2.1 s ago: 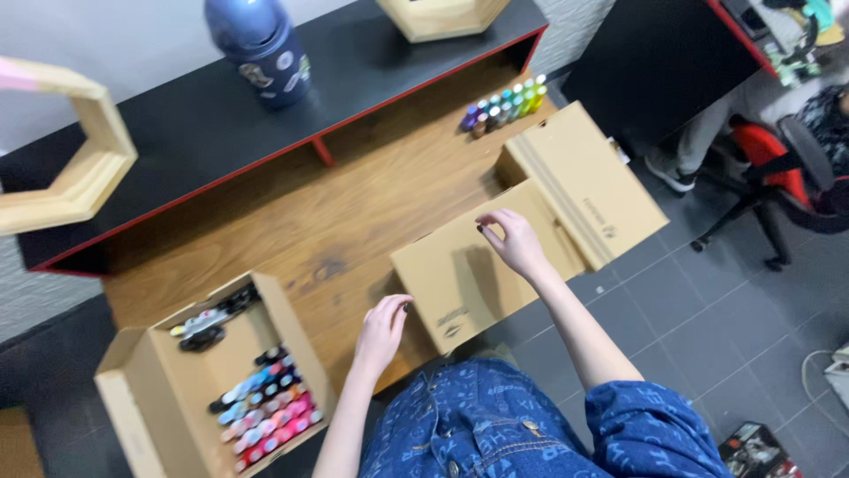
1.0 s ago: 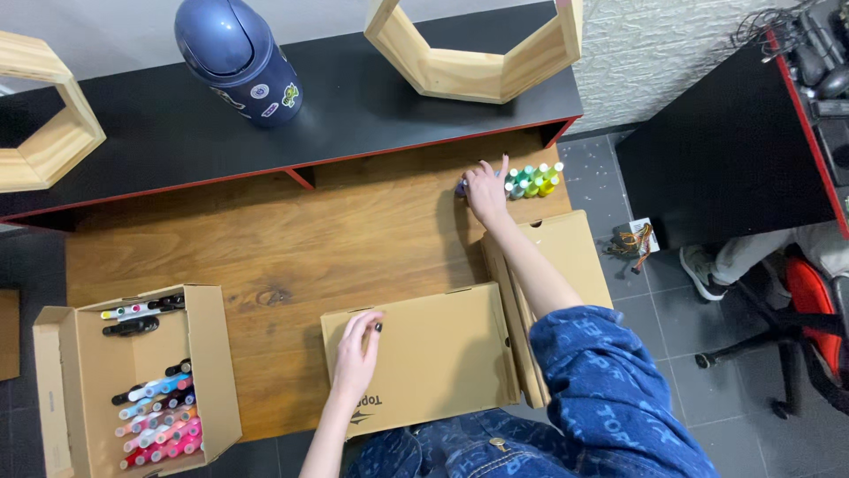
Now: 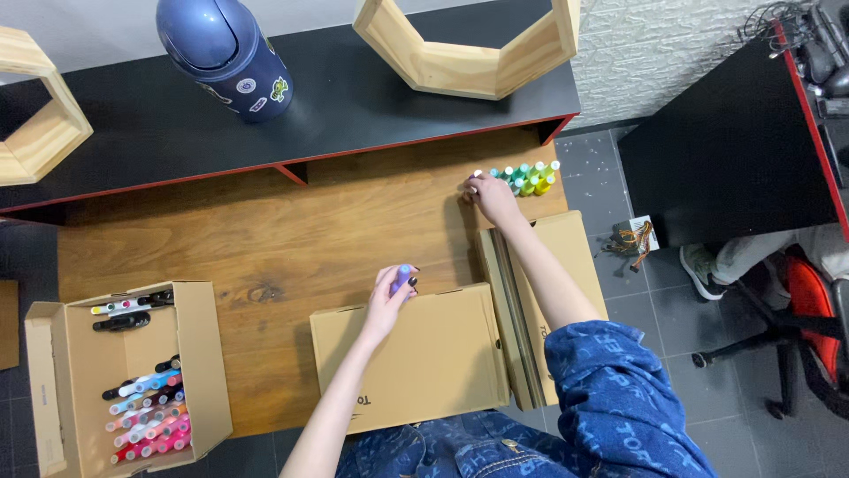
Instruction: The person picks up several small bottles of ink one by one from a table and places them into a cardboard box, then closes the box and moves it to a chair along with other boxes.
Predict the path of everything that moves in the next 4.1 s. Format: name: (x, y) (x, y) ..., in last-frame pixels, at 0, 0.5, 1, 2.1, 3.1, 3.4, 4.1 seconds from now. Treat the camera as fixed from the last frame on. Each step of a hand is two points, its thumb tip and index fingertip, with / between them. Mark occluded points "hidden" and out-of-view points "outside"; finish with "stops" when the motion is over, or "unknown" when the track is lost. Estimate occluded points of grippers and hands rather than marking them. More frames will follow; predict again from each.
lavender ink bottle: (401, 279) (391, 275) (401, 282) (396, 280) (388, 292) (384, 289) (398, 298)
bronze ink bottle: (470, 194) (431, 244) (419, 274) (410, 274) hidden hidden hidden
purple ink bottle: (476, 177) (476, 177) (476, 177) (423, 254) (412, 284) (407, 281) (420, 298)
black ink bottle: hidden (481, 190) (481, 190) (481, 190) (481, 190) (461, 209) (421, 275)
left hand: (412, 281)/(413, 271) (403, 270)/(404, 245) (418, 274)/(426, 261) (413, 264)/(413, 259) (409, 278)/(412, 268) (402, 274)/(405, 265) (420, 290)/(424, 278)
right hand: (472, 194)/(466, 187) (441, 230)/(433, 223) (451, 202)/(446, 189) (426, 235)/(414, 226) (485, 198)/(482, 188) (466, 212)/(462, 200) (414, 270)/(406, 259)

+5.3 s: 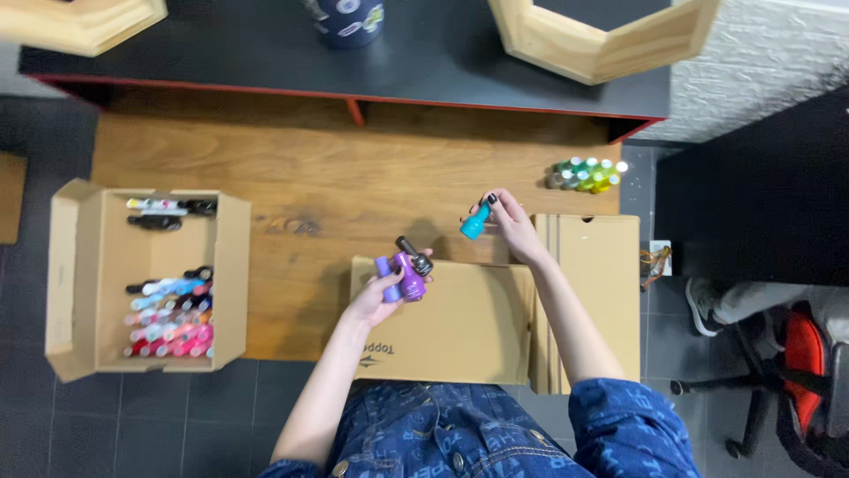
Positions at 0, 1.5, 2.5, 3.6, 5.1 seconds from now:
lavender ink bottle: (387, 279) (185, 342) (184, 339) (186, 321) (189, 319)
purple ink bottle: (409, 278) (244, 320) (247, 325) (242, 300) (268, 248)
black ink bottle: (415, 256) (159, 330) (154, 327) hidden hidden
teal ink bottle: (476, 220) (273, 199) (284, 253) stops
left hand: (406, 264)/(414, 255) (144, 339)/(162, 322) (158, 337)/(164, 328) (158, 309)/(166, 304) (162, 311)/(167, 296)
right hand: (490, 195)/(481, 201) (251, 209)/(238, 196) (134, 317)/(121, 316) (212, 260)/(196, 247) (218, 261)/(205, 249)

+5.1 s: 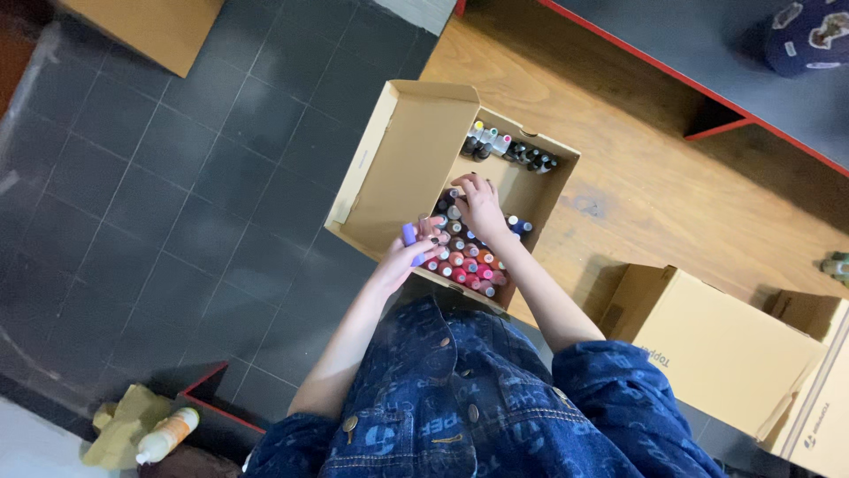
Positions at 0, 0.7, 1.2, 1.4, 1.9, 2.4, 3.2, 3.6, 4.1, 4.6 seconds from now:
lavender ink bottle: (413, 244) (429, 240) (422, 237) (424, 235) (439, 243) (475, 187) stops
bronze ink bottle: (430, 230) (461, 203) (452, 179) (452, 176) (456, 184) stops
left hand: (442, 238)/(437, 222) (457, 233)/(450, 222) (432, 254)/(432, 225) (435, 253)/(429, 219) (452, 259)/(445, 232) (433, 248)/(440, 235) (437, 254)/(442, 244) (457, 268)/(464, 279) (576, 331)/(572, 343) (729, 419)/(725, 422)
right hand: (456, 202)/(453, 186) (470, 195)/(470, 183) (454, 178)/(455, 167) (453, 178)/(453, 168) (451, 236)/(447, 221) (478, 191)/(480, 176) (491, 201)/(497, 183) (558, 310)/(566, 293) (667, 430)/(675, 421) outside

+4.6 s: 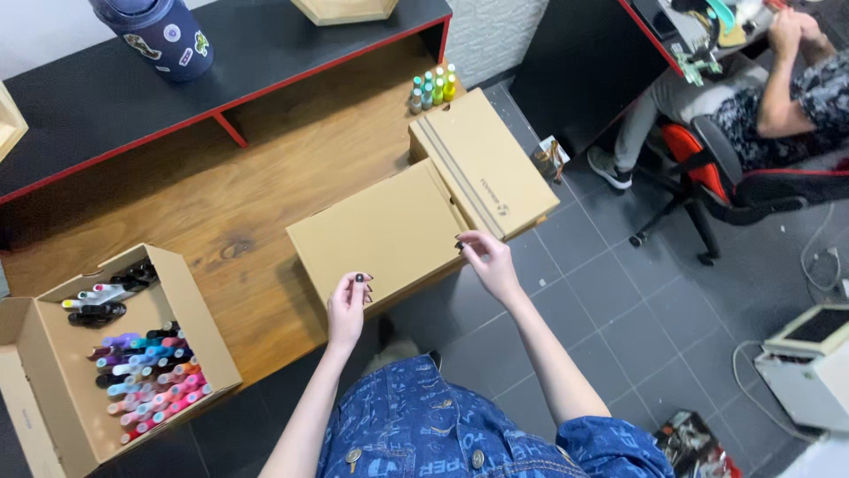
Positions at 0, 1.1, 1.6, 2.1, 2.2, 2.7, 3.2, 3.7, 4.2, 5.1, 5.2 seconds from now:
silver ink bottle: (415, 101) (417, 77) (403, 66) (394, 107) (385, 115) (387, 107) (398, 108) (387, 107) (392, 107) (388, 118) (386, 119)
light green ink bottle: (427, 97) hidden hidden (417, 51) (414, 64) (402, 56) (406, 92) (392, 95) (399, 98) (384, 105) (381, 106)
pale mint ink bottle: (427, 82) (427, 82) (427, 82) (427, 82) (427, 82) (427, 82) (427, 82) (420, 93) (415, 110) (403, 135) (402, 135)
emerald green ink bottle: (439, 85) (439, 85) (439, 85) (439, 85) (439, 85) (439, 85) (439, 85) (439, 85) (439, 85) (421, 85) (421, 90)
left hand: (360, 277)/(368, 280) (382, 170)/(385, 168) (402, 128)/(394, 117) (408, 129)/(405, 126) (400, 133)/(396, 134) (397, 130)/(385, 111) (409, 135)/(412, 119) (397, 127)/(394, 124) (403, 118)/(404, 125) (399, 130)/(395, 133) (396, 130)/(392, 134)
right hand: (464, 246)/(459, 237) (425, 88)/(415, 84) (408, 82)/(404, 77) (405, 71)/(399, 63) (411, 84)/(406, 71) (404, 74)/(399, 69) (407, 88)/(403, 85) (426, 93)/(421, 87) (411, 82)/(397, 84) (424, 83)/(418, 73) (427, 84)/(420, 79)

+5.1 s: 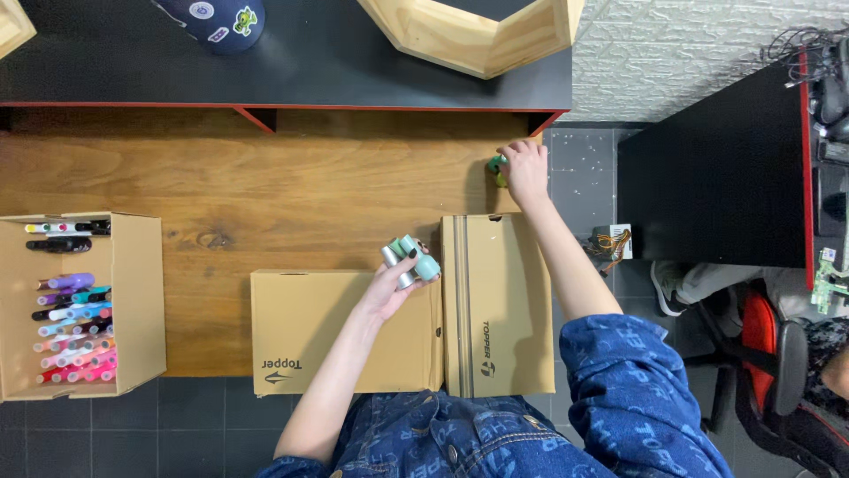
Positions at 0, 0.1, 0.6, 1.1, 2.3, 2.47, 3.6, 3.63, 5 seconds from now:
silver ink bottle: (397, 267) (394, 267) (395, 267) (409, 277) (372, 294) (360, 311) outside outside outside
light green ink bottle: (399, 250) (396, 250) (396, 245) (440, 284) (402, 292) (391, 305) hidden hidden outside
pale mint ink bottle: (421, 260) (419, 260) (413, 255) (427, 277) (384, 287) (371, 304) outside outside outside
emerald green ink bottle: (497, 163) (496, 164) (461, 208) (452, 267) (406, 271) (396, 286) outside outside (49, 289)
lime green ink bottle: (501, 179) (501, 179) (501, 179) (501, 179) (465, 202) (449, 242) outside outside (61, 275)
left hand: (418, 256)/(417, 244) (415, 254)/(414, 243) (405, 242)/(420, 243) (422, 257)/(442, 266) (378, 272)/(400, 257) (363, 288)/(385, 270) outside outside outside
right hand: (501, 166)/(499, 152) (504, 165)/(500, 156) (471, 193)/(461, 182) (441, 249)/(430, 242) (474, 186)/(471, 182) (451, 208)/(440, 216) outside outside (60, 290)/(57, 271)

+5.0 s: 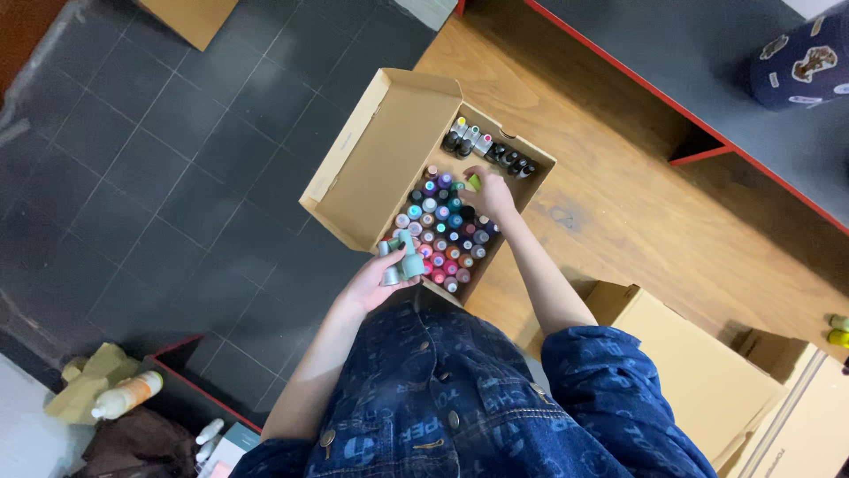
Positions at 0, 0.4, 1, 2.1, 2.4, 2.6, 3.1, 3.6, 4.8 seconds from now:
silver ink bottle: (387, 264) (387, 246) (394, 236) (413, 233) (412, 234) (415, 232) (439, 233) (425, 237) (515, 184)
light green ink bottle: (395, 247) (394, 230) (403, 225) (424, 224) (425, 223) (428, 219) (454, 227) (502, 203) (500, 207)
pale mint ink bottle: (410, 258) (410, 240) (420, 235) (490, 200) stops
left hand: (407, 245)/(410, 244) (409, 229)/(411, 227) (426, 226)/(420, 221) (441, 236)/(440, 225) (443, 231)/(441, 221) (447, 227)/(443, 217) (466, 251)/(459, 243) (439, 234)/(441, 230) (430, 227)/(441, 210)
right hand: (460, 192)/(465, 175) (475, 186)/(475, 175) (470, 191)/(476, 172) (494, 204)/(493, 192) (487, 207)/(490, 198) (486, 209)/(490, 197) (464, 226)/(459, 213) (504, 207)/(507, 204) (519, 188)/(520, 181)

